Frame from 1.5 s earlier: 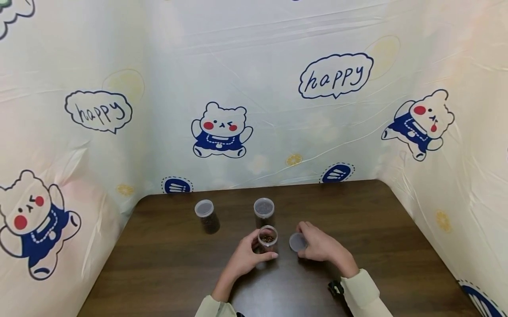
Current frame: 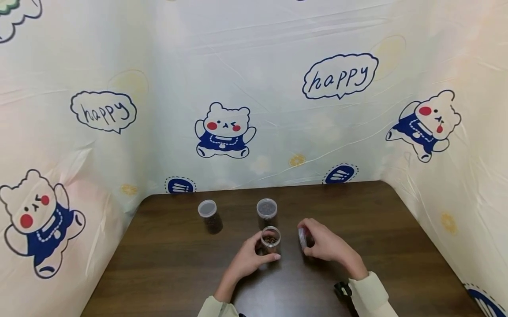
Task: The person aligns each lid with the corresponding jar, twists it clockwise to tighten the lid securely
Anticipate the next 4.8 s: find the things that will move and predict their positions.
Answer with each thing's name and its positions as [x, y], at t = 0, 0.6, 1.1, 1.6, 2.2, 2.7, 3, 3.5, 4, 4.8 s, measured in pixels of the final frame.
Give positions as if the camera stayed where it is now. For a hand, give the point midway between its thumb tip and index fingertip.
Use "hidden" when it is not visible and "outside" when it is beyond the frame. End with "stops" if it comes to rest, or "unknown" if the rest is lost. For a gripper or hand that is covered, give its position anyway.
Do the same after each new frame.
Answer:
round translucent plastic lid: [303, 239] [294, 224] [279, 229] [272, 232] stops
right hand: [293, 239] [284, 227] [269, 231] [261, 236] [260, 238] [262, 235] [262, 233] [262, 235] stops

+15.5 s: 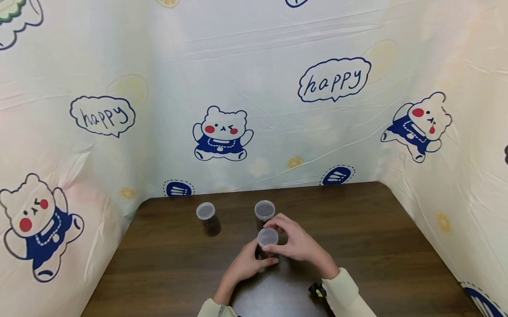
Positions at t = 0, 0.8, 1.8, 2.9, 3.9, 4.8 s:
round translucent plastic lid: [268, 236] [268, 237] [268, 237] [269, 237] [277, 225] [304, 207]
clear jar with dark contents: [268, 247] [268, 248] [268, 248] [269, 249] [276, 236] [302, 218]
left hand: [269, 248] [269, 251] [269, 252] [267, 249] [275, 240] [297, 221]
right hand: [257, 239] [255, 239] [256, 242] [259, 247] [266, 234] [292, 215]

